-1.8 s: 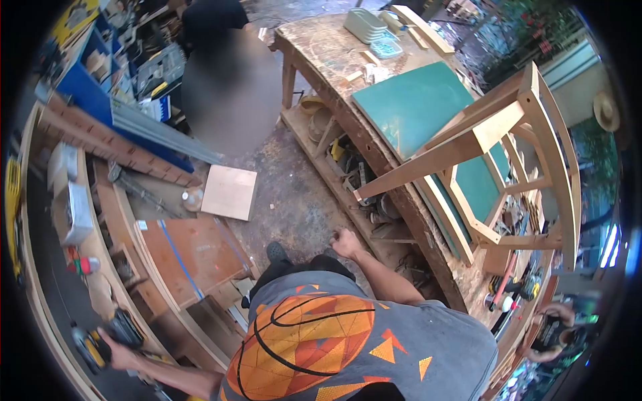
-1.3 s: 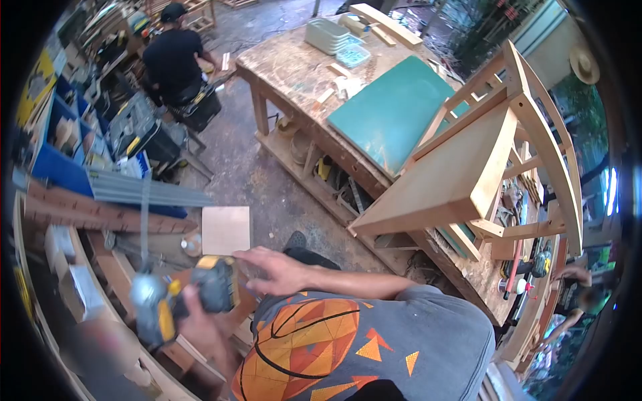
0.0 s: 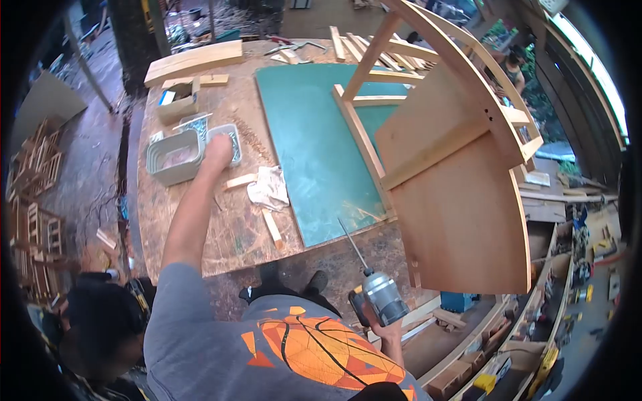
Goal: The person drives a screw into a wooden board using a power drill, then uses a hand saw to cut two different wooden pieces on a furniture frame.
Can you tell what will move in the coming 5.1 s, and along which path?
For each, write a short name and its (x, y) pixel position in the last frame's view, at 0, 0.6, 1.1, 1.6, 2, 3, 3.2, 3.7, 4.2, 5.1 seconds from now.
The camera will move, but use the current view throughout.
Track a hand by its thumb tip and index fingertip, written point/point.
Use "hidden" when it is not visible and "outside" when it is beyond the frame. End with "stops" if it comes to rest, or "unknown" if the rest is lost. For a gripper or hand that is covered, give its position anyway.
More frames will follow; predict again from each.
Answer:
black and yellow cordless drill: (379, 299) (376, 303) (399, 305) (401, 311) (384, 314) (378, 277) (369, 237) (366, 218) (365, 213) (361, 213)
silver screw: hidden (287, 170) (333, 201) (344, 220) (329, 219) (321, 228) stops
left hand: (227, 148)/(226, 146) (285, 168)/(289, 168) (333, 208)/(335, 199) (344, 223)/(346, 218) (327, 220)/(330, 218) (320, 231)/(329, 230) (316, 226)/(326, 225) (309, 226)/(313, 215) (316, 227)/(319, 223) (312, 227)/(320, 216)
right hand: (361, 308)/(368, 295) (358, 310)/(366, 296) (375, 313)/(382, 300) (381, 321)/(390, 308) (360, 324)/(371, 310) (372, 296)/(374, 281) (373, 257)/(374, 244) (374, 236)/(371, 223) (374, 228)/(372, 216) (378, 228)/(374, 214)

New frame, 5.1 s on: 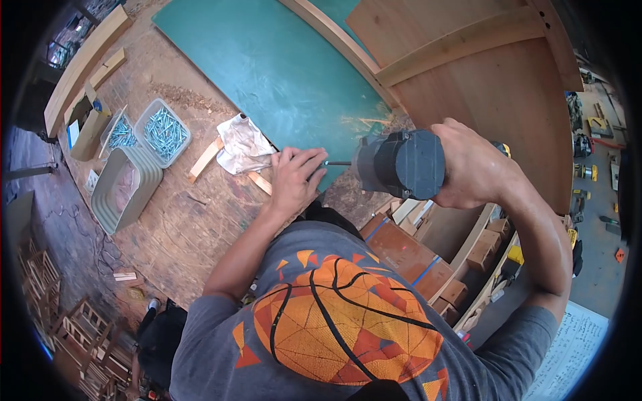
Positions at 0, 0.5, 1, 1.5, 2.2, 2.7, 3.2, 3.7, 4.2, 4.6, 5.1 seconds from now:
black and yellow cordless drill: (403, 164) (391, 167) (390, 165) (383, 167) (400, 131) (443, 214) (451, 225) (453, 221) (454, 203) outside outside
silver screw: hidden hidden hidden hidden hidden hidden (130, 124) (388, 186) (369, 130) outside (166, 1)
left hand: (321, 171)/(325, 156) (282, 149)/(257, 133) (277, 142)/(261, 135) (279, 143)/(262, 134) (162, 124)/(164, 116) (157, 105)/(151, 105) (136, 117)/(128, 115) (345, 161)/(350, 153) (336, 122)/(340, 111) (223, 1)/outside outside
right hand: (435, 184)/(421, 161) (422, 181)/(404, 161) (418, 186)/(402, 163) (409, 180)/(397, 161) (423, 174)/(415, 145) (430, 234)/(438, 207) (436, 239)/(443, 221) (435, 239)/(444, 218) (433, 220)/(442, 201) outside outside

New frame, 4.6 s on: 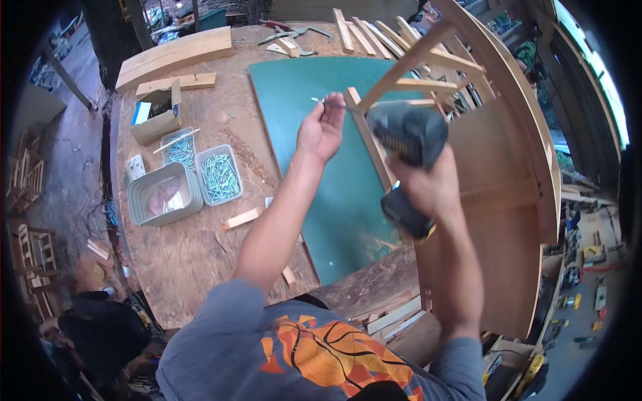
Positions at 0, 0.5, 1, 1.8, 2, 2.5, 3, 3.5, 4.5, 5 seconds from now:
black and yellow cordless drill: (409, 155) (319, 24) (311, 19) (317, 20) (316, 23) (313, 27) (307, 31) (303, 31) (287, 84) (284, 142)
silver screw: (317, 99) (271, 62) (263, 65) (263, 65) (263, 65) (263, 65) (263, 65) (263, 65) hidden hidden
silver screw: (230, 114) (230, 114) (230, 114) (230, 114) (230, 114) (230, 114) (230, 114) (230, 114) (230, 114) (233, 98)
left hand: (318, 101)/(327, 97) (276, 63)/(280, 54) (273, 110)/(255, 107) (271, 118)/(261, 113) (272, 118)/(262, 113) (272, 119)/(263, 114) (272, 119)/(263, 112) (271, 117)/(262, 112) (273, 109)/(261, 113) (228, 109)/(232, 104)
right hand: (392, 157)/(394, 131) (306, 31)/(314, 30) (302, 28)/(304, 24) (309, 28)/(308, 24) (306, 30)/(306, 26) (306, 34)/(304, 31) (305, 38)/(299, 36) (299, 39)/(296, 36) (275, 96)/(281, 80) (262, 146)/(280, 134)

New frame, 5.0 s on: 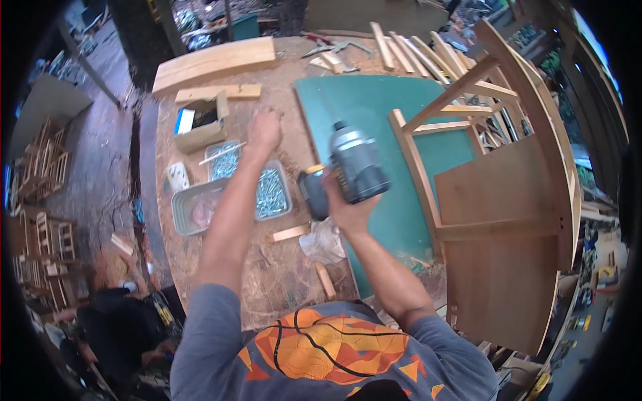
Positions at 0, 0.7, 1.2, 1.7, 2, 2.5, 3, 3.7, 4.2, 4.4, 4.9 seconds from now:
black and yellow cordless drill: (349, 172) (299, 117) (333, 138) (333, 138) (333, 138) hidden hidden hidden hidden hidden hidden
red-handled hand saw: hidden hidden hidden (517, 169) (517, 169) (517, 169) (517, 169) (517, 169) (517, 169) (517, 170) (522, 217)
left hand: (278, 125)/(281, 120) (268, 176)/(264, 175) (331, 231)/(323, 208) (445, 330)/(452, 312) (439, 335)/(436, 324) (491, 268)/(492, 258) (473, 241)/(470, 239) (487, 230)/(486, 223) (489, 231)/(486, 225) (488, 232)/(486, 228) (506, 231)/(507, 219)
right hand: (324, 172)/(340, 161) (284, 125)/(295, 118) (384, 308)/(386, 290) (450, 331)/(454, 324) (491, 312)/(495, 303) (501, 269)/(503, 260) (495, 226)/(505, 209) (495, 191)/(494, 183) (513, 199)/(516, 192) (523, 186)/(526, 176) (522, 241)/(526, 228)

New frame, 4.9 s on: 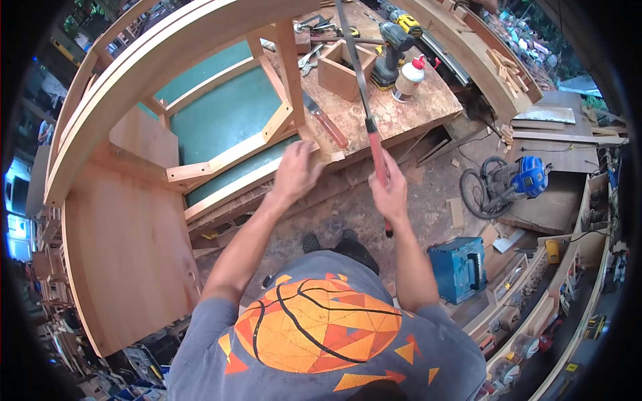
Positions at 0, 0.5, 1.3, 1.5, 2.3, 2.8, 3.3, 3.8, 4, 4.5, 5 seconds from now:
red-handled hand saw: (372, 132) (416, 197) (346, 175) (347, 178) (347, 177) (348, 185) (355, 187) (358, 194) (350, 183) (356, 196) (354, 199)
left hand: (322, 165)/(311, 144) (348, 145)/(344, 134) (297, 166)/(284, 158) (299, 168)/(288, 154) (304, 169)/(295, 148) (303, 168)/(296, 148) (305, 165)/(288, 155) (311, 163)/(296, 149) stops
right hand: (374, 177)/(381, 149) (412, 225)/(421, 203) (349, 186)/(345, 153) (347, 189)/(343, 155) (348, 186)/(342, 156) (351, 202)/(346, 170) (368, 216)/(363, 180) (374, 227)/(369, 190) (365, 218)/(360, 182) (370, 231)/(363, 194) (371, 233)/(360, 197)

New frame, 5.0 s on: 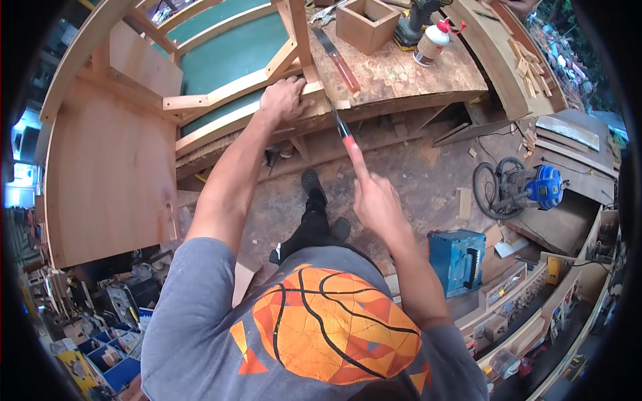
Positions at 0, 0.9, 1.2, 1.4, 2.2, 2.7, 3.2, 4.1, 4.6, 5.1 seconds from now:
red-handled hand saw: (350, 144) (340, 119) (340, 118) (351, 150) (344, 130) (356, 157) (350, 145) (338, 119) (343, 138) (347, 147)
left hand: (313, 103)/(299, 90) (314, 103)/(300, 90) (313, 103)/(300, 89) (312, 104)/(301, 88) (309, 103)/(298, 91) (311, 106)/(298, 93) (306, 108)/(297, 95) (304, 105)/(298, 94) (304, 108)/(296, 95) (300, 110)/(297, 100)
right hand: (362, 185)/(354, 139) (352, 162)/(346, 113) (353, 168)/(347, 120) (361, 194)/(358, 147) (360, 199)/(366, 164) (375, 222)/(380, 189) (370, 219)/(373, 183) (351, 188)/(359, 153) (356, 214)/(363, 178) (361, 219)/(369, 183)

